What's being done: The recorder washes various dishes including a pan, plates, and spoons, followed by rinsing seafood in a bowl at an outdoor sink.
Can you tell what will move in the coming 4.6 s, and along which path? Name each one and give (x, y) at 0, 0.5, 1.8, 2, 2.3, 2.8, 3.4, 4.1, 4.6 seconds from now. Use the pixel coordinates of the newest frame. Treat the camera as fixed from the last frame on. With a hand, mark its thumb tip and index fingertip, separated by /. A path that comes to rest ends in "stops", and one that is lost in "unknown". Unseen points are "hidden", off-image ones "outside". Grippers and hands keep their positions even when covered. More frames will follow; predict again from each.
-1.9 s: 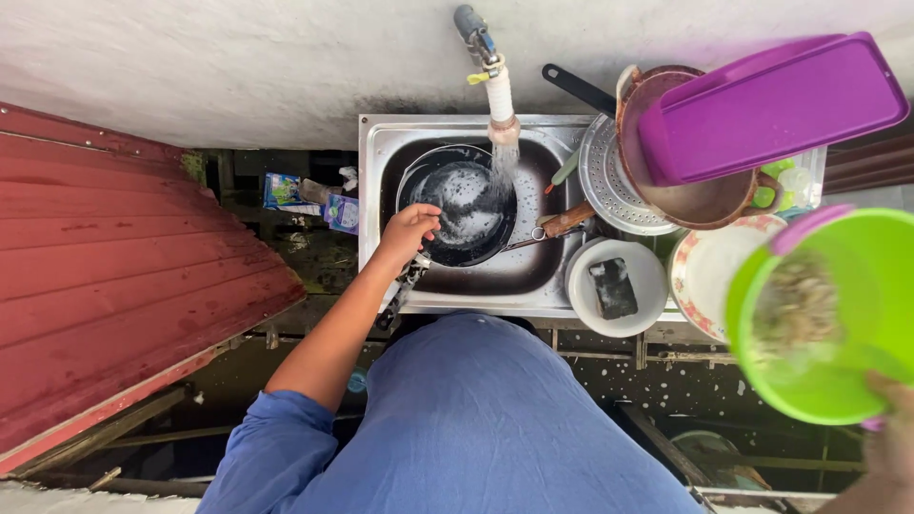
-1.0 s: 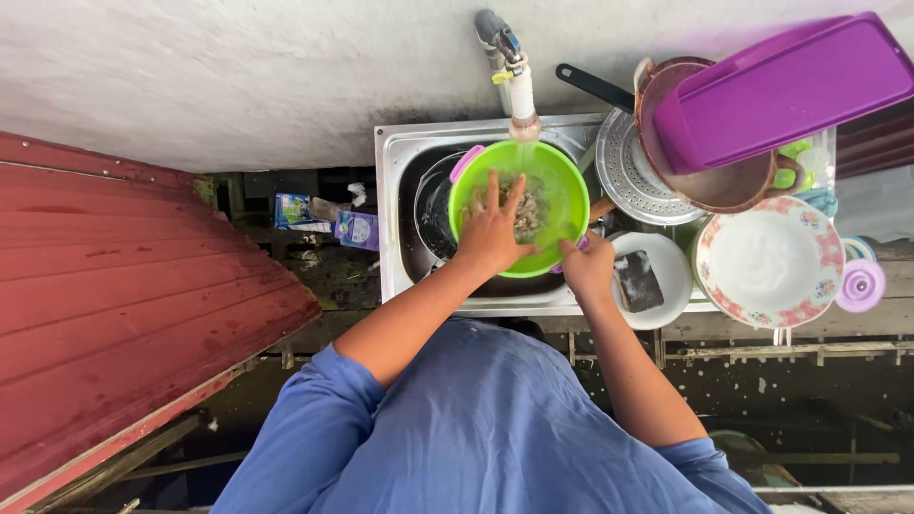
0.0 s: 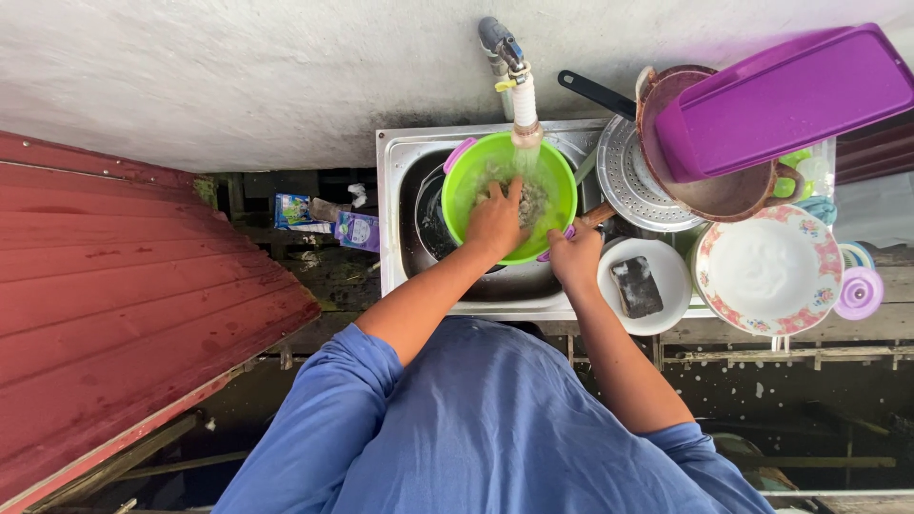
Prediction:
green plastic bowl with purple handles: (510, 198) (513, 201) (448, 223) stops
pile of small raw shrimp: (514, 204) (516, 211) (455, 233) (457, 234) (455, 233) (456, 230) stops
left hand: (525, 236)/(516, 176) (515, 244)/(531, 188) (477, 252)/(451, 209) (472, 256)/(443, 210) stops
right hand: (553, 229)/(549, 224) (556, 232)/(551, 226) (498, 244)/(496, 235) (494, 246)/(493, 234) (494, 243)/(493, 232) (496, 240)/(495, 222) (494, 242)/(506, 222) (495, 240)/(503, 248) (494, 242)/(501, 249)

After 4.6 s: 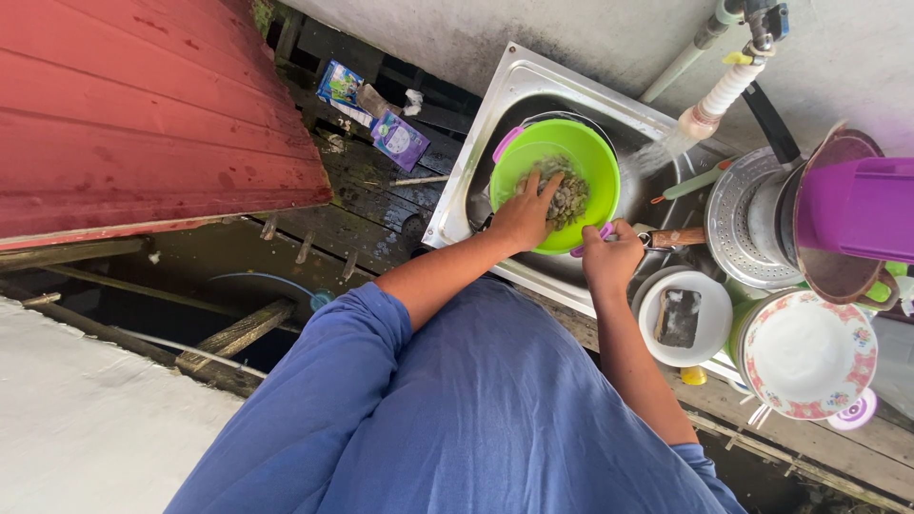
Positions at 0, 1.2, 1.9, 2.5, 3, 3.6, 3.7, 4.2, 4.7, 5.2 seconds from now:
green plastic bowl with purple handles: (556, 187) (549, 186) (547, 185) (544, 181) (549, 182) (549, 180) (550, 180) (552, 182) (551, 182) (627, 180)
pile of small raw shrimp: (558, 193) (550, 193) (554, 192) (550, 188) (555, 189) (557, 188) (557, 188) (559, 190) (558, 190) (611, 182)
left hand: (549, 228)/(559, 172) (532, 229)/(522, 171) (550, 230)/(543, 164) (540, 225)/(538, 162) (546, 226)/(539, 158) (548, 225)/(540, 159) (548, 226)/(541, 159) (553, 225)/(545, 160) (549, 226)/(544, 160) (581, 231)/(593, 197)
right hand: (590, 226)/(593, 236) (581, 227)/(589, 216) (573, 223)/(578, 228) (575, 222)/(581, 227) (576, 220)/(580, 227) (576, 220)/(582, 227) (576, 219)/(583, 227) (574, 219)/(581, 226) (578, 219)/(584, 227) (643, 229)/(644, 225)

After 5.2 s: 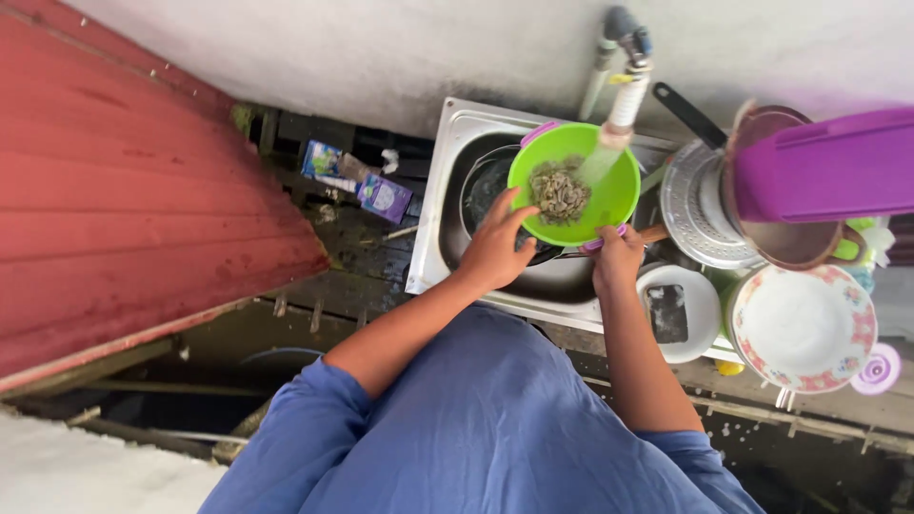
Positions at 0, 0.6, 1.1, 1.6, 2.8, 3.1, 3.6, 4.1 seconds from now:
green plastic bowl with purple handles: (574, 184) (593, 175) (583, 184) (588, 182) (595, 181) (588, 179) stops
pile of small raw shrimp: (560, 190) (591, 178) (585, 194) stops
left hand: (532, 243)/(534, 210) (561, 216)/(575, 191) (585, 205)/(584, 179) (595, 204)/(592, 161) (587, 197)/(588, 158) (592, 202)/(580, 168) (603, 186)/(593, 163) (579, 195)/(598, 152)
right hand: (601, 226)/(601, 222) (616, 222)/(614, 217) (614, 224)/(612, 221) (619, 224)/(618, 222) stops

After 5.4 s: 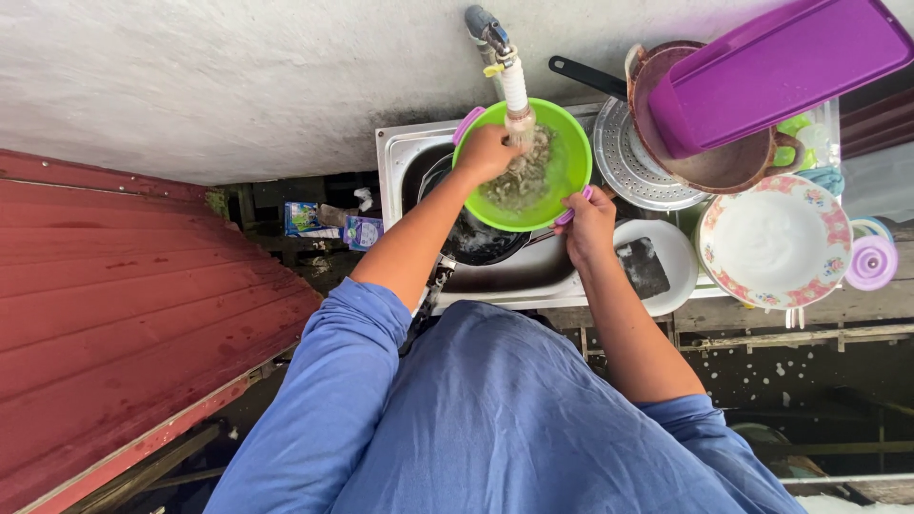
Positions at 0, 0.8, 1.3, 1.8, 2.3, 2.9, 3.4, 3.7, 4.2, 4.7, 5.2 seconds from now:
green plastic bowl with purple handles: (523, 164) (519, 166) (522, 164) (521, 168) (517, 166) (518, 168) (520, 165) (521, 165) (516, 169) (514, 176) (493, 199)
pile of small raw shrimp: (520, 174) (519, 176) (529, 176) (520, 176) (526, 172) (530, 175) (526, 167) (519, 174) (523, 182) (523, 184) (492, 204)
left hand: (525, 152)/(520, 138) (539, 174)/(527, 143) (528, 189)/(535, 144) (520, 152)/(518, 141) (530, 185)/(524, 157) (523, 183)/(540, 143) (538, 176)/(530, 150) (526, 149)/(527, 137) (531, 187)/(524, 160) (517, 211)/(524, 155) (503, 230)/(464, 175)
right hand: (567, 196)/(568, 195) (566, 196)/(568, 196) (571, 196)/(571, 195) (568, 197)/(568, 197) (566, 195)/(567, 195) (567, 196)/(568, 196) (570, 195)/(569, 193) (569, 195)/(570, 194) (566, 196)/(567, 195) (563, 201)/(565, 200) (546, 221)/(550, 221)

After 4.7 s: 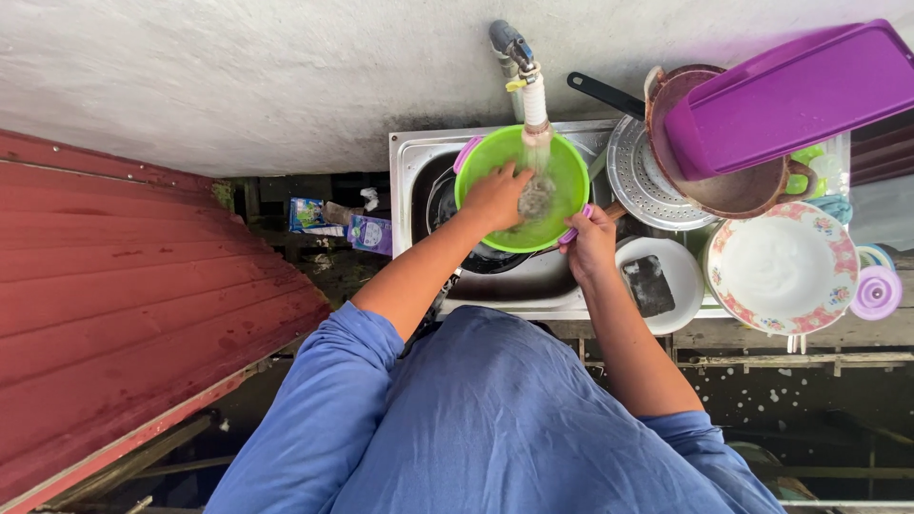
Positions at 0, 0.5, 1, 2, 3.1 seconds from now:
green plastic bowl with purple handles: (521, 188) (500, 210) (486, 225) stops
pile of small raw shrimp: (530, 197) (499, 215) (482, 229) stops
left hand: (522, 224)/(532, 169) (508, 241)/(473, 186) (497, 263)/(469, 214) (502, 249)/(460, 209) (493, 238)/(451, 202)
right hand: (568, 216)/(570, 216) (551, 235)/(555, 235) (536, 245)/(542, 246) (529, 247)/(533, 248) (530, 242)/(534, 243)

